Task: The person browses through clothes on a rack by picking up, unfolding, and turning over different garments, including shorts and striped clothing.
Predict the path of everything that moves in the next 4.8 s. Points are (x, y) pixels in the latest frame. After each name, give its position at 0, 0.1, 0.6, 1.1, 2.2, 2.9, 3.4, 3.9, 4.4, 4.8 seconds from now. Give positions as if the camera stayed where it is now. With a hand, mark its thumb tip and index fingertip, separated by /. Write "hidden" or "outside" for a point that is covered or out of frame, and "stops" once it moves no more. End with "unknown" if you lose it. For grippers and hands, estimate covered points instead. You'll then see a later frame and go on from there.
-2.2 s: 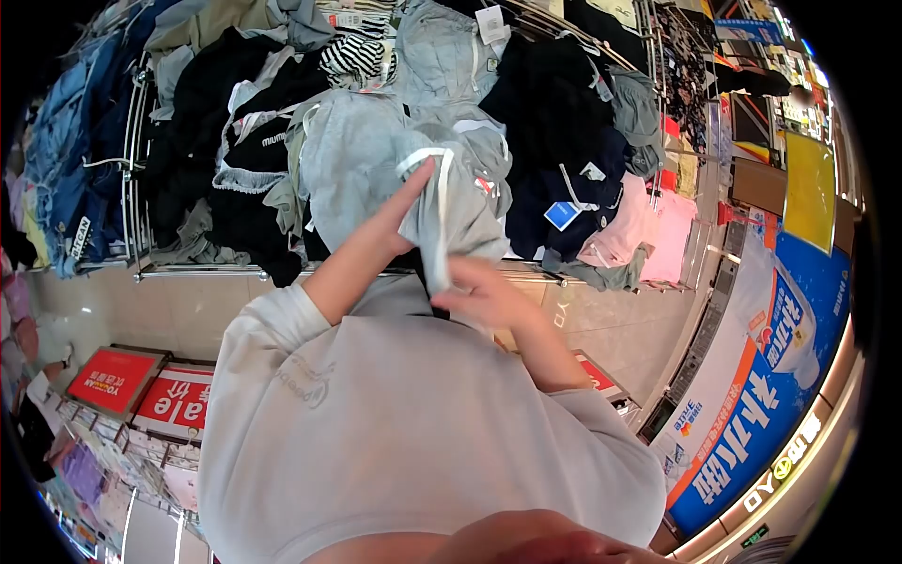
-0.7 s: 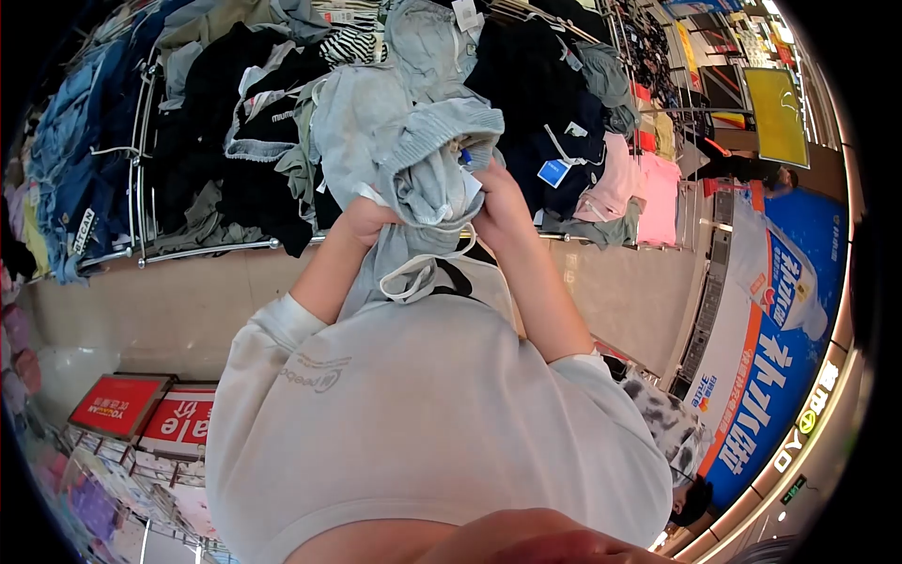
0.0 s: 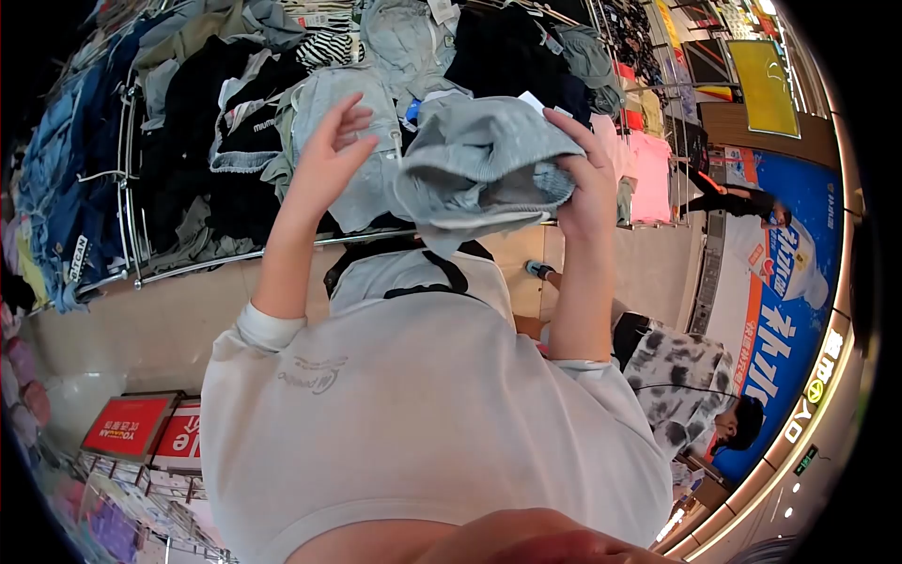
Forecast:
light gray drawstring pants: (482, 166) (483, 173) (478, 183) (445, 223) (423, 197) (396, 195) (392, 194) (409, 198) (430, 219) (430, 220)
left hand: (373, 140)/(361, 96) (418, 174)/(414, 102) (471, 186)/(475, 138) (424, 195)/(435, 193) (345, 148)/(379, 135) (274, 138)/(305, 122) (248, 145)/(269, 126) (245, 154)/(262, 130) (322, 177)/(360, 155) (373, 200)/(384, 188)
right hand: (555, 153)/(550, 115) (553, 153)/(547, 113) (516, 161)/(518, 117) (496, 204)/(489, 194) (515, 207)/(494, 182) (509, 210)/(482, 183) (517, 207)/(508, 197) (541, 204)/(536, 201) (543, 209)/(535, 203) (535, 198)/(526, 188)

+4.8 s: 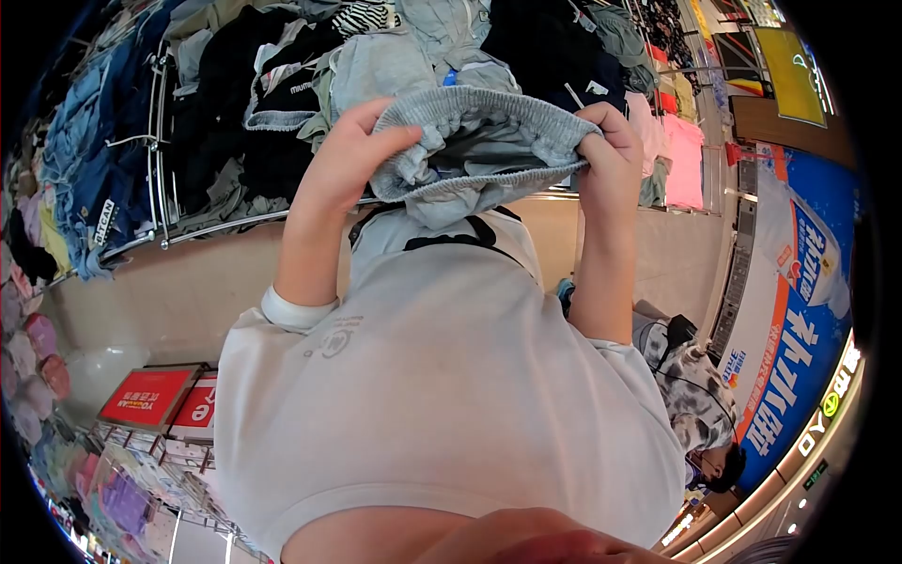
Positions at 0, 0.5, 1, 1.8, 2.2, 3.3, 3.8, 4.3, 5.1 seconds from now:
light gray drawstring pants: (476, 152) (463, 159) (443, 153) (496, 135) (548, 138) (559, 137) (580, 166) (600, 199) (587, 199)
left hand: (420, 128)/(430, 119) (410, 147)/(416, 134) (398, 166)/(409, 140) (478, 158)/(487, 142) (538, 156)/(534, 143) (564, 134)/(561, 103) (543, 152)/(537, 132) (571, 189)/(573, 144) (606, 188)/(605, 168)
right hand: (580, 139)/(571, 128) (579, 129)/(567, 114) (533, 109)/(515, 93) (524, 126)/(527, 122) (565, 132)/(567, 132) (576, 146)/(563, 138) (623, 163)/(601, 136) (639, 188)/(617, 162) (611, 185)/(599, 165)

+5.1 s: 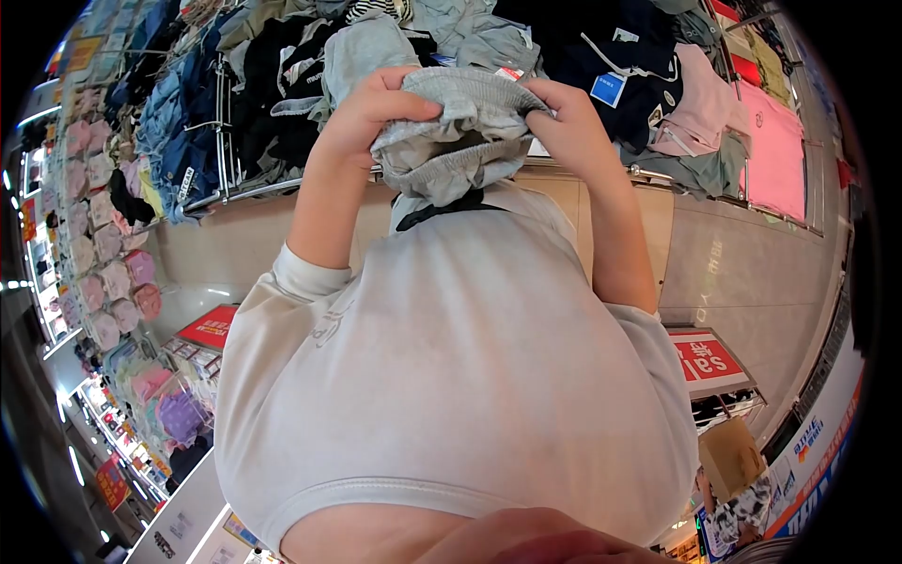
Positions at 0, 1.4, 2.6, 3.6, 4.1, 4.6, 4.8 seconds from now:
light gray drawstring pants: (457, 135) (423, 116) (462, 116) (446, 96) (380, 110) (356, 117) (353, 113)
left hand: (429, 111)/(454, 88) (312, 127)/(316, 108) (413, 98)/(437, 85) (349, 81)/(370, 67) (358, 82)/(378, 72) (338, 86)/(360, 74) (330, 88)/(358, 69)
right hand: (534, 119)/(510, 95) (517, 86)/(504, 68) (543, 105)/(522, 86) (582, 88)/(563, 68) (453, 74)/(460, 47) (378, 106)/(389, 92) (387, 98)/(384, 92)

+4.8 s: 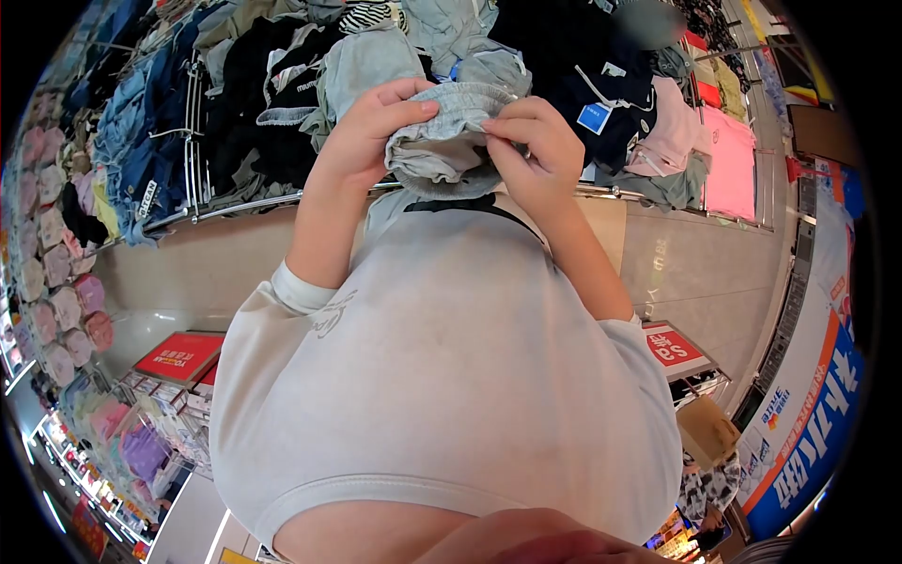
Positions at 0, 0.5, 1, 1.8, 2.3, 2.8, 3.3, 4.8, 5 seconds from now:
light gray drawstring pants: (451, 138) (419, 137) (418, 124) (404, 128) (416, 106) (411, 85) (418, 64) (436, 101) (428, 96)
left hand: (429, 107)/(451, 91) (396, 108)/(417, 95) (401, 95)/(420, 86) (399, 108)/(423, 88) (369, 108)/(393, 68) (310, 58)/(322, 33) (268, 29)/(270, 14) (378, 122)/(386, 111) (338, 123)/(349, 104)
right hand: (490, 130)/(497, 126) (457, 148)/(453, 146) (460, 134)/(456, 127) (449, 108)/(454, 77) (489, 100)/(479, 83) (553, 80)/(539, 62) (620, 56)/(611, 35) (524, 154)/(517, 134) (542, 150)/(534, 126)

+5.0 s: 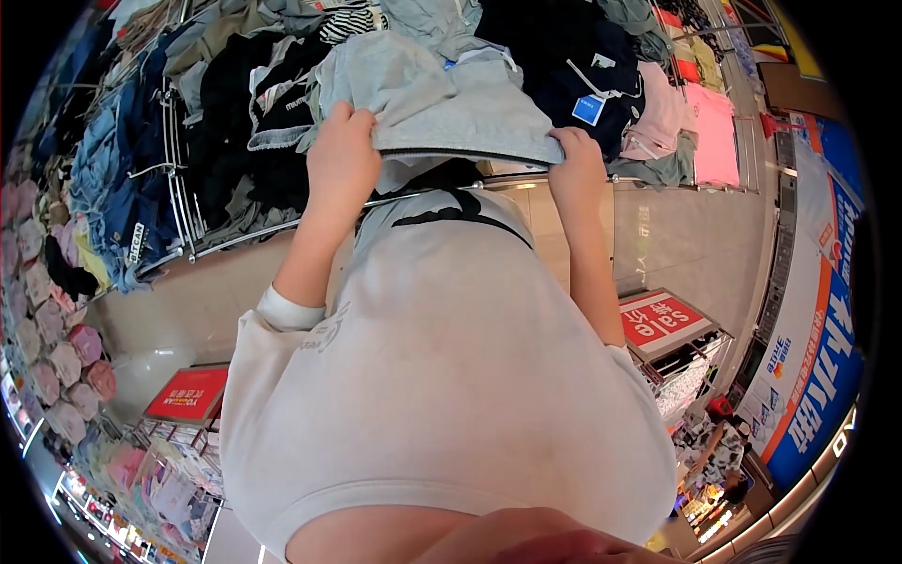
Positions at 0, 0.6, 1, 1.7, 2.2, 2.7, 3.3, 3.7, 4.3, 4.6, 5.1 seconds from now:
light gray drawstring pants: (454, 113) (455, 190) (451, 298) (359, 149) (537, 124) (591, 59) outside (477, 98) (463, 72) (502, 111) (570, 113)
left hand: (362, 147)/(371, 126) (307, 198)/(310, 184) (311, 276)/(309, 266) (208, 136)/(186, 124) (291, 152)/(235, 144) outside outside (418, 164)/(429, 129) (489, 116)/(496, 86) (502, 114)/(502, 67) (537, 153)/(542, 114)
right hand: (564, 159)/(556, 136) (604, 239)/(606, 209) (600, 308)/(612, 291) (617, 206)/(640, 175) (688, 184)/(732, 182) (666, 80)/(670, 56) (662, 30)/outside (562, 152)/(541, 137) (500, 133)/(475, 71) (495, 124)/(476, 92) (649, 62)/(630, 41)

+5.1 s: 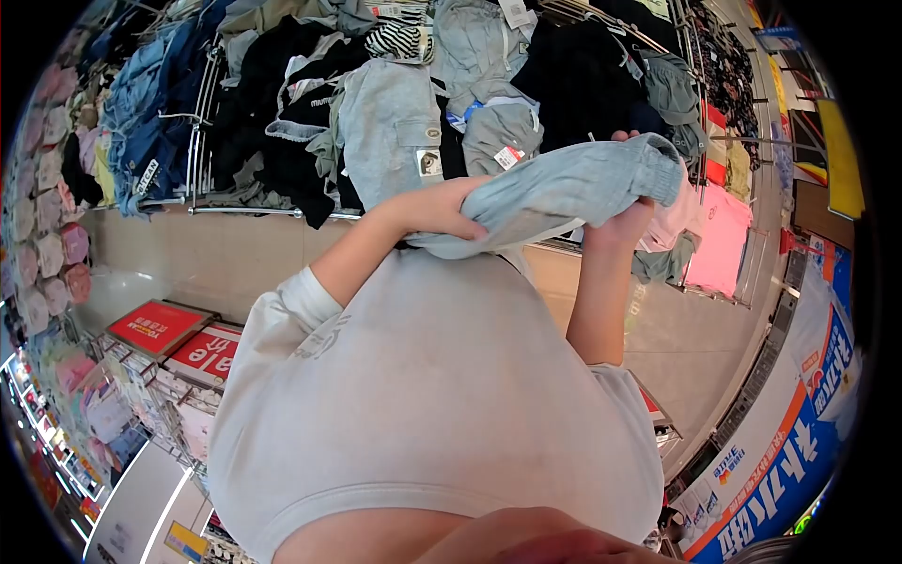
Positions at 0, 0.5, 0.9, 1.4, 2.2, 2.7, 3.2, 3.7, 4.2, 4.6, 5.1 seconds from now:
light gray drawstring pants: (543, 200) (527, 182) (510, 163) (493, 173) (470, 189) (471, 190) (469, 188) (469, 188) (469, 188) (469, 186) (469, 194)
left hand: (492, 233)/(516, 193) (486, 208)/(498, 188) (481, 208)/(490, 161) (476, 189)/(483, 172) (457, 163)/(469, 165) stops
right hand: (650, 167)/(636, 140) (612, 159)/(596, 138) (581, 151)/(549, 130) (536, 169)/(524, 152) (519, 189)/(539, 177) (515, 185)/(500, 214) (517, 184)/(500, 212) (518, 178)/(501, 208) (512, 180)/(500, 206) (516, 181)/(490, 190) (511, 196)/(487, 177)

